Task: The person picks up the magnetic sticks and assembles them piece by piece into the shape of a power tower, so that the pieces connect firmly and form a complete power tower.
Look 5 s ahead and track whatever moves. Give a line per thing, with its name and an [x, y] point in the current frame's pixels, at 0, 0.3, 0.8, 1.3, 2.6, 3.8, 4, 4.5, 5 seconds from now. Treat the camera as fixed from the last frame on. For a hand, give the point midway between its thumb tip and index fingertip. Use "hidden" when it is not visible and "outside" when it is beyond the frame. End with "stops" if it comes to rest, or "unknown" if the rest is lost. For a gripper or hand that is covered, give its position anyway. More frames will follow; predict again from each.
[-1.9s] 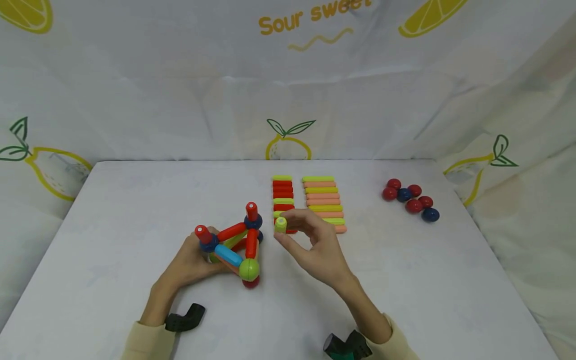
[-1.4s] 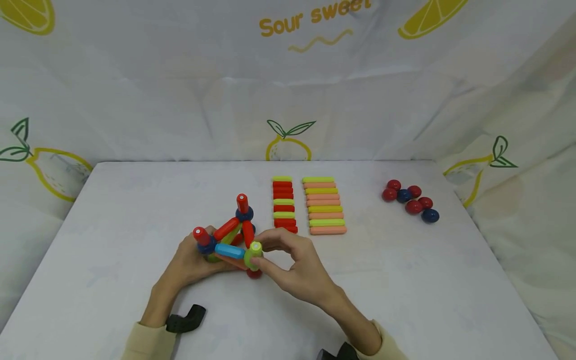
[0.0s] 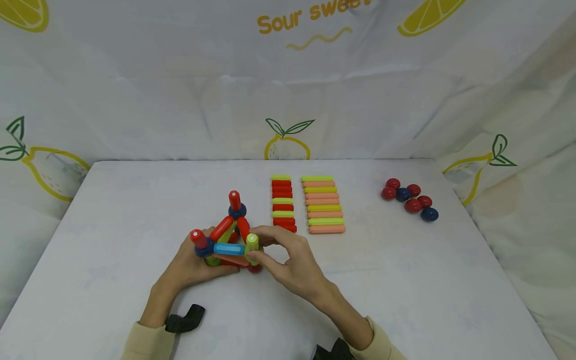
red magnetic ball: [388, 193] [388, 193] [388, 193] [389, 193] [251, 179] [230, 187] stops
blue magnetic ball: [402, 194] [402, 194] [402, 194] [402, 194] [402, 194] hidden hidden [404, 195] [397, 205]
right hand: [255, 247] [258, 246] [319, 225] [393, 196] [252, 182] [370, 173] [394, 178] [407, 196] [399, 206]

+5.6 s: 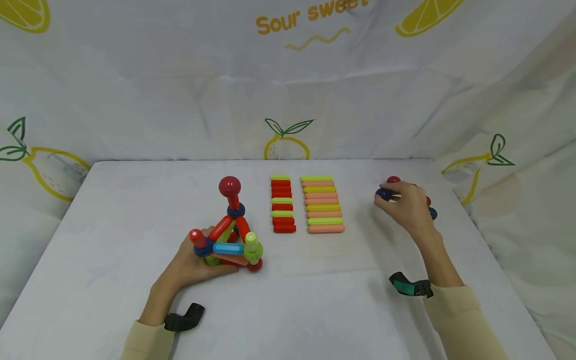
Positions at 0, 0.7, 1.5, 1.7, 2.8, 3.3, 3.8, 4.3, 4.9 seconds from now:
blue magnetic ball: [383, 195] [319, 200] [255, 218] stops
blue magnetic ball: [433, 213] [433, 213] [433, 213] [433, 213] [433, 213] [431, 212] [430, 212] [426, 219] [369, 206]
left hand: [241, 253] [244, 251] [247, 249] [247, 248] [245, 250] [245, 251] [245, 251] [232, 245] [208, 236]
right hand: [388, 194] [322, 199] [254, 223] [252, 227] [286, 207] [410, 186] [431, 203] [428, 215] [373, 209]

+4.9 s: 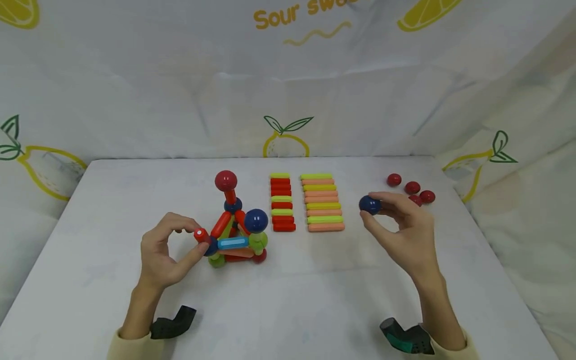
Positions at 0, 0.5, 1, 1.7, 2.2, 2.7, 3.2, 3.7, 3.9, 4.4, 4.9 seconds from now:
blue magnetic ball: [370, 205] [266, 205] [191, 229] [197, 230] stops
long peach stick: [326, 227] [326, 227] [326, 227] [320, 227] [318, 228] [318, 234] [313, 238] [273, 251] [240, 259] [222, 249] [218, 239]
left hand: [207, 236] [213, 239] [206, 239] [216, 244] [220, 251] [216, 247] stops
right hand: [374, 208] [266, 212] [194, 235] [289, 203] [324, 234] [319, 239] [311, 241] [273, 256] [241, 265] [226, 256] [224, 247]

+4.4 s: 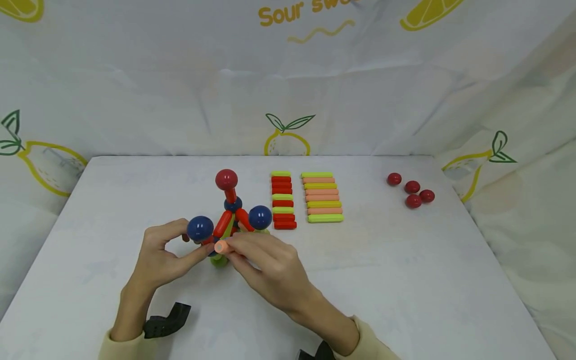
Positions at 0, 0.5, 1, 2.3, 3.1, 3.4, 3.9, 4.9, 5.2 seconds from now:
red magnetic ball: [226, 180] [226, 180] [226, 180] [226, 180] [253, 205] [251, 210] [252, 216] stops
blue magnetic ball: [260, 217] [260, 217] [260, 217] [261, 215] [207, 243] [198, 237] [196, 237] stops
blue magnetic ball: [200, 229] [200, 230] [199, 230] [199, 231] [197, 190] [204, 185] [210, 184] stops
long peach stick: [226, 246] [221, 237] [224, 232] [234, 234] [204, 216] [205, 212] [208, 214] stops
long lime green stick: [326, 218] [326, 218] [326, 218] [326, 218] [326, 218] [326, 218] [322, 219] [316, 218] [253, 261]
right hand: [229, 253] [227, 245] [228, 245] [263, 236] [237, 282] [240, 294] [327, 224] [313, 220] [255, 261]

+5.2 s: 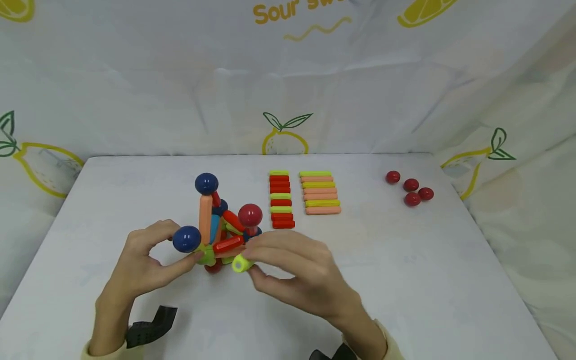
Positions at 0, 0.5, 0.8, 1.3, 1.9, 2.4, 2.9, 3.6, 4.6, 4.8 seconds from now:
short lime green stick: hidden hidden hidden hidden hidden hidden [197, 201] [204, 197] [208, 194] [209, 193]
red magnetic ball: [250, 215] [250, 215] [250, 215] [250, 215] [251, 215] [226, 242] [196, 240] [194, 237] [191, 233] [188, 232]
blue magnetic ball: [186, 239] [186, 239] [187, 239] [190, 240] [189, 240] [174, 214] [187, 187] [192, 183] [198, 180] [199, 178]
blue magnetic ball: [206, 184] [206, 184] [206, 184] [206, 184] [206, 183] [230, 186] [244, 196] [247, 197] [249, 201] [247, 202]
long peach stick: [205, 217] [205, 217] [205, 217] [205, 217] [206, 214] [211, 209] [219, 204] [222, 203] stops
long lime green stick: [244, 263] [214, 253] [211, 249] [208, 240] [226, 238] [199, 233] [196, 213] [199, 212] stops
left hand: [205, 253] [205, 251] [205, 251] [208, 254] [209, 259] [191, 241] [212, 240] [217, 232] [216, 237] [211, 244]
right hand: [252, 262] [224, 257] [220, 254] [217, 246] [267, 220] [254, 239] [235, 270] [326, 218] [316, 218] [311, 212]

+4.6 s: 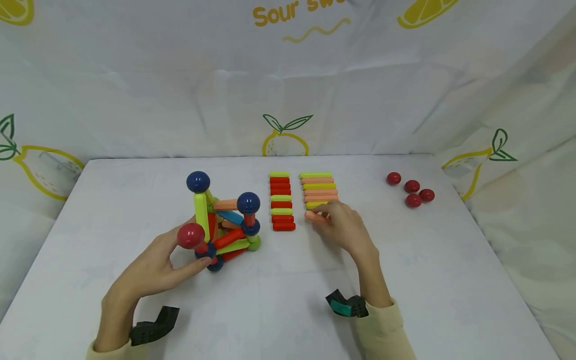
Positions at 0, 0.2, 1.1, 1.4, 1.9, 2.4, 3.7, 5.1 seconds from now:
short lime green stick: [208, 196] [208, 195] [224, 202] stops
blue magnetic ball: [198, 182] [199, 180] [217, 187] stops
blue magnetic ball: [248, 203] [247, 204] [257, 223] [259, 224] [260, 223] [260, 223] [260, 224] [256, 227]
long peach stick: [225, 205] [225, 204] [238, 215] stops
long lime green stick: [202, 213] [201, 212] [212, 220] stops
long peach stick: [317, 217] [314, 212] [236, 268] [223, 261] [221, 248] [219, 246] [231, 243] [230, 242]
left hand: [216, 240] [211, 247] [222, 256] [211, 251] [208, 242] [209, 242] [211, 246] [230, 251]
right hand: [316, 219] [311, 214] [243, 271] [230, 267] [229, 255] [228, 252] [263, 229] [306, 219]

